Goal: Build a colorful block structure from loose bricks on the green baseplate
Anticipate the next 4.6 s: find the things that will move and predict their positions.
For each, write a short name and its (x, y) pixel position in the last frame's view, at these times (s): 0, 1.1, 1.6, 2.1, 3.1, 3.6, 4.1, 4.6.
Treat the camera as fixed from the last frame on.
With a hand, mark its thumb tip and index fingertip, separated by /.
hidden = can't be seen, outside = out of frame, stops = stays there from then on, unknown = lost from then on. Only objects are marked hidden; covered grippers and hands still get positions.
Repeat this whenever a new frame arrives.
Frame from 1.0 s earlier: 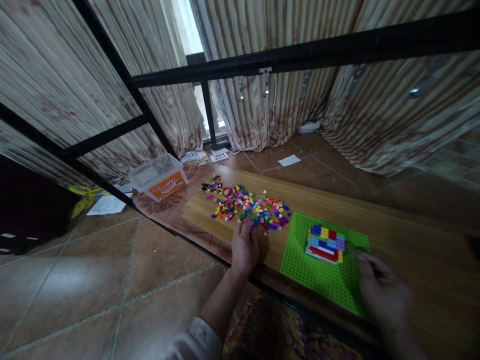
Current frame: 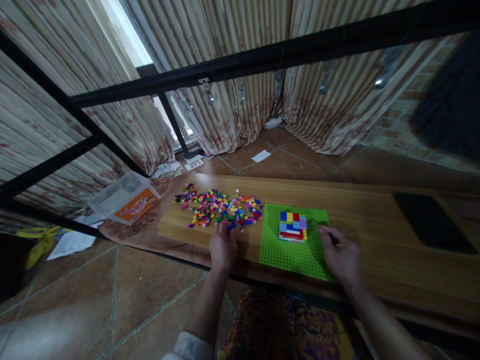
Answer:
small lavender brick: hidden (240, 217) (283, 218) (284, 220) stops
left hand: (231, 230)/(233, 225) (245, 221)/(247, 218) (278, 220)/(287, 218) (282, 221)/(288, 211) (278, 226)/(290, 216) (270, 228)/(281, 212) (232, 236)/(235, 227) (233, 203)/(234, 203)

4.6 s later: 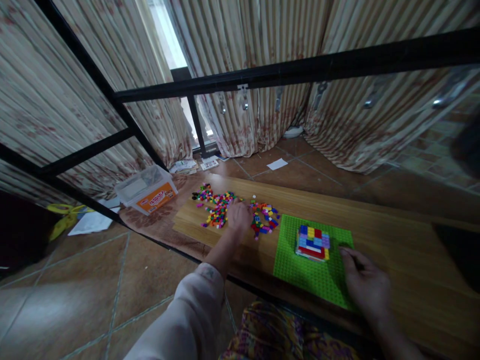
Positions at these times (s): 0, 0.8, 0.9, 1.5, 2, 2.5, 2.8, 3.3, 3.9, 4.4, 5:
small pale purple brick: hidden (294, 239) (298, 239) (302, 235) (305, 236) (305, 236) (305, 237) (304, 237) (304, 237) (302, 241) (302, 241)
left hand: (250, 208)/(250, 208) (291, 239)/(296, 242) (296, 239)/(301, 242) (301, 236)/(303, 237) (302, 237)/(308, 242) (304, 239)/(309, 244) (305, 235)/(306, 240) (308, 235)/(302, 233) (311, 236)/(302, 233) (305, 228)/(300, 230) (308, 236)/(301, 232)

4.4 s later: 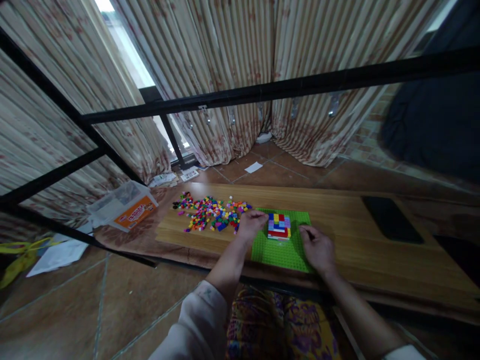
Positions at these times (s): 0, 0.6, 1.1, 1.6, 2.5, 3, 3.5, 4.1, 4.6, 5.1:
small pink-purple brick: hidden hidden hidden hidden hidden hidden hidden (257, 219) (264, 223) (244, 222)
left hand: (270, 216)/(267, 219) (276, 222)/(271, 221) (261, 226)/(264, 226) (233, 219)/(235, 216) (240, 210)/(243, 205) (234, 219)/(240, 217) (243, 206)/(245, 205) (257, 219)/(262, 218) (260, 224)/(268, 223) (246, 230)/(246, 219)

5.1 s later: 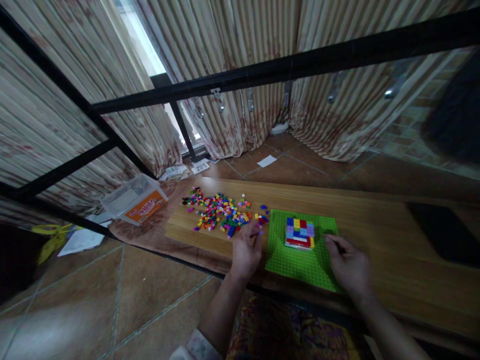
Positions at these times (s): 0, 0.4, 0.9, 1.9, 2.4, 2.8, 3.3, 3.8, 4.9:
small orange brick: hidden hidden hidden hidden hidden hidden (249, 215) (250, 216) (297, 224)
left hand: (260, 235)/(260, 222) (249, 240)/(252, 231) (240, 239)/(243, 231) (242, 240)/(246, 236) stops
right hand: (327, 240)/(323, 239) (328, 241)/(325, 240) (298, 228)/(295, 224) (267, 212)/(260, 213) (278, 208)/(273, 209) (271, 212)/(265, 215) (251, 221)/(247, 217) (255, 222)/(249, 220) (304, 227)/(295, 228)

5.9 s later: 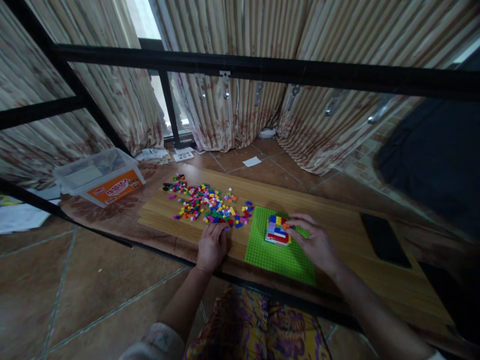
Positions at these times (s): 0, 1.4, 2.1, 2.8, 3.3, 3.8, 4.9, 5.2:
long dark blue brick: hidden hidden hidden (214, 223) (214, 223) (219, 222) (283, 233) (289, 233)
left hand: (226, 231)/(230, 229) (226, 231)/(230, 228) (224, 231)/(229, 228) (217, 238)/(223, 232) (203, 228)/(205, 218) (220, 226)/(217, 224) (276, 238)/(282, 233) (283, 236)/(287, 232)
right hand: (287, 230)/(284, 226) (278, 222)/(279, 213) (295, 221)/(292, 215) (324, 256)/(319, 251) unknown

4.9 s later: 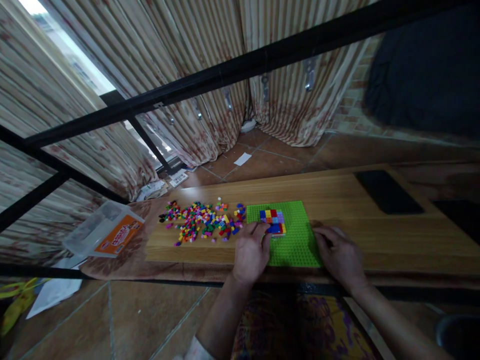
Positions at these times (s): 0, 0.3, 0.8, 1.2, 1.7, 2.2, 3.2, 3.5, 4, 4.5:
left hand: (268, 234)/(273, 228) (275, 231)/(279, 225) (269, 237)/(271, 226) (276, 240)/(274, 228) (277, 241)/(273, 226) (275, 241)/(276, 225) (229, 256)/(230, 245) (223, 251)/(224, 242) (225, 243)/(228, 241) (279, 238)/(283, 234)
right hand: (318, 236)/(313, 232) (318, 236)/(312, 232) (317, 229)/(313, 226) (286, 219)/(284, 219) (281, 220)/(281, 218) (280, 219)/(281, 217) (321, 227)/(319, 223) (318, 233)/(316, 228) (315, 235)/(313, 230) (315, 234)/(310, 230)

